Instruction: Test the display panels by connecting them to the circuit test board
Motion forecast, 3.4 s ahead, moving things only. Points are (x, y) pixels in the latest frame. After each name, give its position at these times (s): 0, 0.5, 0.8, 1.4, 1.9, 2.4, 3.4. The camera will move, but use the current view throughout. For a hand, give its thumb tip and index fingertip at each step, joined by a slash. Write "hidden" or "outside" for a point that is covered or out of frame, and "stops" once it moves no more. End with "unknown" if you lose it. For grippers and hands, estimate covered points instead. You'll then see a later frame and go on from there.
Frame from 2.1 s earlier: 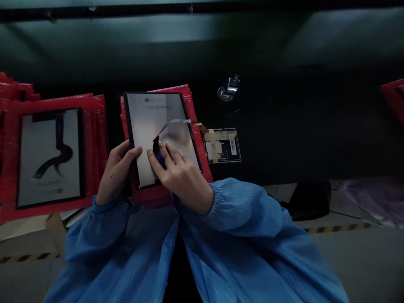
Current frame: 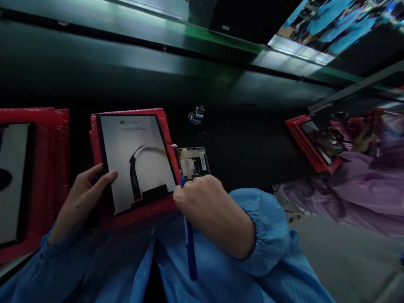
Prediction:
blue pen: (188, 227) (197, 226) (195, 208) (168, 199) (160, 201) (160, 212) (169, 248)
left hand: (125, 172)/(121, 168) (118, 172)/(109, 182) stops
right hand: (185, 193)/(191, 209) (190, 194)/(189, 204) (182, 187)/(180, 195) (153, 198)/(147, 184) (148, 202)/(139, 182) (148, 194)/(149, 193) (162, 210)/(168, 227)

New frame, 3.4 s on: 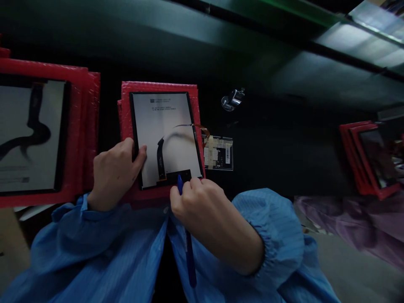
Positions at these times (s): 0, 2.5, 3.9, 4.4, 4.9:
display panel with black ribbon cable: (167, 139) (160, 136) (164, 133) stops
blue pen: (187, 231) (237, 167) (253, 106) (201, 118) (200, 158)
left hand: (144, 147)/(134, 155) (121, 138)/(113, 137) (127, 135)/(128, 141) (127, 131)/(137, 135) (132, 137)/(129, 144)
right hand: (183, 194)/(188, 212) (217, 148)/(221, 137) (229, 75)/(228, 66) (174, 100)/(183, 113) (176, 178)/(206, 176)

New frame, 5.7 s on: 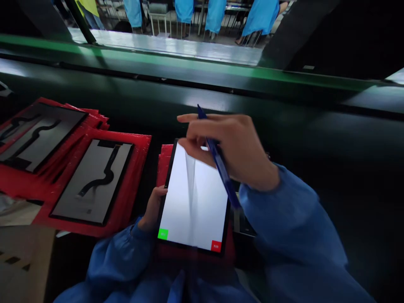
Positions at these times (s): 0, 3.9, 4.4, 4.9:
display panel with black ribbon cable: (196, 195) (189, 202) (190, 201) (181, 196)
blue pen: (218, 158) (331, 301) (198, 239) (281, 231)
left hand: (170, 190)/(173, 193) (163, 197)/(165, 200) (160, 201)/(169, 193) unknown
right hand: (183, 139)/(197, 155) outside/(195, 289) (181, 223)/(176, 212) (263, 205)/(259, 200)

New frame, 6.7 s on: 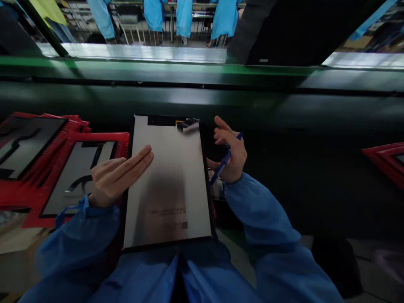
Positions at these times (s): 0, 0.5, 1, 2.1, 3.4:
display panel with black ribbon cable: (167, 181) (174, 177) (175, 171) (88, 172) (88, 172)
blue pen: (225, 159) (243, 159) (226, 174) (226, 171) (240, 180)
red bubble-wrap sleeve: (179, 183) (179, 183) (179, 183) (176, 182) (89, 173)
orange flex connector cable: hidden (217, 168) (201, 170) hidden (184, 183)
left hand: (145, 160)/(153, 156) (150, 167)/(164, 155) (182, 172)/(187, 157) (148, 173)/(143, 180) (81, 171)/(88, 167)
right hand: (201, 151)/(211, 131) (215, 154)/(228, 150) (199, 172)/(213, 165) (202, 160)/(216, 163) (242, 166)/(228, 162)

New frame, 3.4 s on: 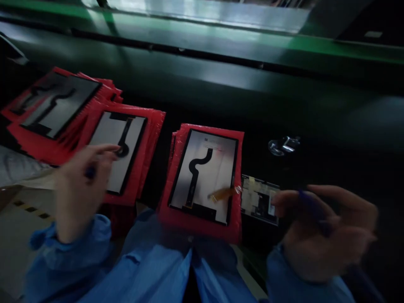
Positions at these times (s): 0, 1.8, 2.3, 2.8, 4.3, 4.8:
display panel with black ribbon cable: (204, 175) (204, 175) (204, 175) (204, 175) (203, 173) (196, 165)
blue pen: (328, 229) (280, 204) (279, 195) (281, 203) (246, 239) (271, 261)
orange flex connector cable: (222, 194) (233, 186) (240, 175) (244, 181) (246, 174) (246, 174)
right hand: (347, 213)/(305, 190) (246, 186)/(263, 190) (244, 176)/(261, 180) (244, 183)/(260, 188) (229, 215)/(222, 202) unknown

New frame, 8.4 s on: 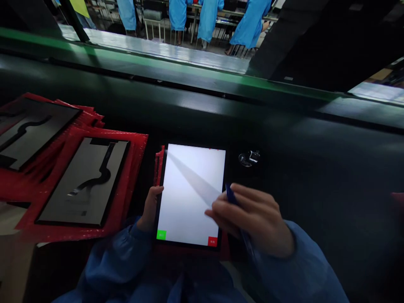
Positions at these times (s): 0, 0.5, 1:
display panel with black ribbon cable: hidden (196, 203) (195, 215)
blue pen: (240, 219) (277, 284) (302, 260)
right hand: (207, 205)/(215, 209) (240, 278)/(243, 290) (224, 223)/(240, 238)

